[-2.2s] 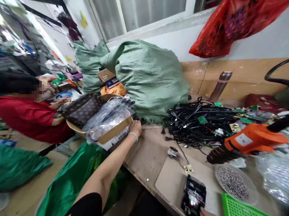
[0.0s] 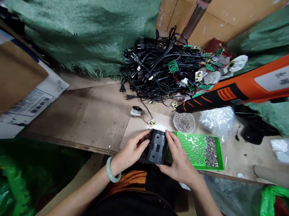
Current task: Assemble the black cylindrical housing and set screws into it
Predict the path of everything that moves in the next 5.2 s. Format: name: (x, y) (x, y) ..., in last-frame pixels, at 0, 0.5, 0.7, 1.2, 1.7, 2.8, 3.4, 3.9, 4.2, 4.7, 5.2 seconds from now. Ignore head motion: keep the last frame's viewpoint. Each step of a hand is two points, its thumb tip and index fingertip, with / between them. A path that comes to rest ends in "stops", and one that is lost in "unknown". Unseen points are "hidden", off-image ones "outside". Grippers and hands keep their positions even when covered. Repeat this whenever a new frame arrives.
black curved housing cover: (157, 146) (157, 146) (159, 147) (168, 150) (163, 147) (156, 144) (154, 145) (154, 144) (153, 144) (155, 147) (153, 145)
black housing half with electronics and power cord: (148, 145) (148, 144) (148, 144) (154, 143) (152, 143) (147, 144) (146, 143) (146, 143) (146, 142) (151, 143) (156, 143)
left hand: (148, 141)/(151, 131) (148, 140)/(151, 130) (148, 139)/(151, 130) (148, 140)/(151, 130) (148, 141)/(151, 130) (149, 141)/(152, 131) (152, 147)/(151, 132) (156, 150)/(153, 130) (155, 149)/(153, 130) (153, 143)/(150, 128) (149, 142)/(147, 127)
right hand: (160, 161)/(166, 132) (160, 160)/(166, 131) (162, 162)/(167, 132) (167, 163)/(176, 133) (164, 162)/(171, 133) (160, 157)/(163, 129) (144, 162)/(163, 131) (148, 155)/(162, 132) (147, 155)/(162, 132) (142, 165)/(169, 139) (152, 153)/(159, 137)

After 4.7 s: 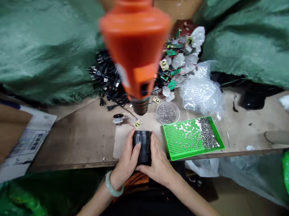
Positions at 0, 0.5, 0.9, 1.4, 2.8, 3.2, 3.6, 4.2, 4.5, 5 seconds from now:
black curved housing cover: (143, 146) (141, 144) (141, 150) (138, 151) (110, 148) (120, 145) (126, 145) (130, 145) (131, 146) (133, 148)
black housing half with electronics and power cord: (135, 143) (137, 142) (139, 142) (135, 142) (112, 154) (120, 152) (126, 152) (130, 151) (131, 153) (133, 155)
left hand: (138, 143)/(134, 129) (135, 143)/(132, 130) (135, 144)/(137, 135) (130, 140)/(134, 136) (101, 135)/(108, 138) (107, 136)/(114, 136) (116, 143)/(117, 138) (124, 144)/(122, 138) (126, 147)/(123, 139) (117, 143)/(126, 140)
right hand: (137, 166)/(154, 134) (140, 152)/(147, 135) (139, 160)/(146, 137) (132, 165)/(143, 141) (139, 137)/(137, 140) (132, 142)/(134, 129) (123, 154)/(135, 135) (131, 150)/(137, 136) (138, 142)/(138, 136) (138, 147)/(138, 137)

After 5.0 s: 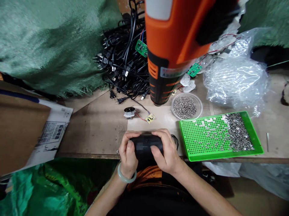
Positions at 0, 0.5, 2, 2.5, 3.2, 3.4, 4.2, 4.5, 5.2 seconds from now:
black curved housing cover: (146, 147) (145, 149) (139, 145) (140, 144) (145, 147) (148, 147) (151, 137) (153, 136) (155, 135)
black housing half with electronics and power cord: (146, 155) (145, 157) hidden hidden (144, 155) (148, 154) (149, 144) (151, 143) (154, 141)
left hand: (129, 141)/(138, 138) (118, 149)/(139, 137) (119, 134)/(139, 135) (121, 131)/(140, 135) (119, 132)/(139, 135) (131, 135)/(141, 136) (146, 112)/(147, 120) (147, 121)/(149, 127) (147, 120)/(149, 127)
right hand: (152, 147)/(152, 135) (160, 144)/(153, 136) (137, 154)/(137, 137) (136, 154)/(135, 138) (144, 161)/(151, 138) (145, 157)/(151, 139) (155, 151)/(156, 131) (156, 148)/(156, 130) (189, 107)/(186, 110)

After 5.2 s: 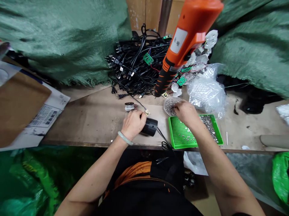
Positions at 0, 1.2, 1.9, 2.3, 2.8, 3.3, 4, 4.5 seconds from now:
black curved housing cover: (149, 126) (149, 133) (149, 133) (148, 132) (149, 131) (148, 129) (148, 132) (147, 133)
black housing half with electronics and power cord: (148, 131) (148, 138) (148, 139) (147, 138) (148, 136) (147, 135) (146, 138) (146, 139)
left hand: (145, 113)/(144, 119) (142, 126)/(145, 123) (142, 126)/(146, 123) (142, 126)/(145, 122) (146, 121)/(146, 120) (145, 120)/(145, 119) (144, 126)/(143, 120) (143, 128)/(139, 121)
right hand: (177, 108)/(174, 110) (155, 125)/(156, 127) (154, 125)/(153, 127) (170, 111)/(167, 114) (177, 110)/(174, 110) (156, 136)/(154, 139) (164, 122)/(164, 122) (177, 110)/(175, 111)

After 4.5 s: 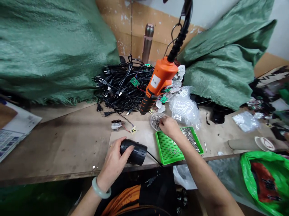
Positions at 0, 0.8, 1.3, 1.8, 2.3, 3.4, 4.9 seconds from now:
right hand: (162, 124)/(160, 125) (149, 129)/(148, 130) (129, 140)/(130, 140) (133, 140)/(127, 141) (150, 124)/(147, 125) (158, 122)/(158, 122) (141, 131)/(139, 133)

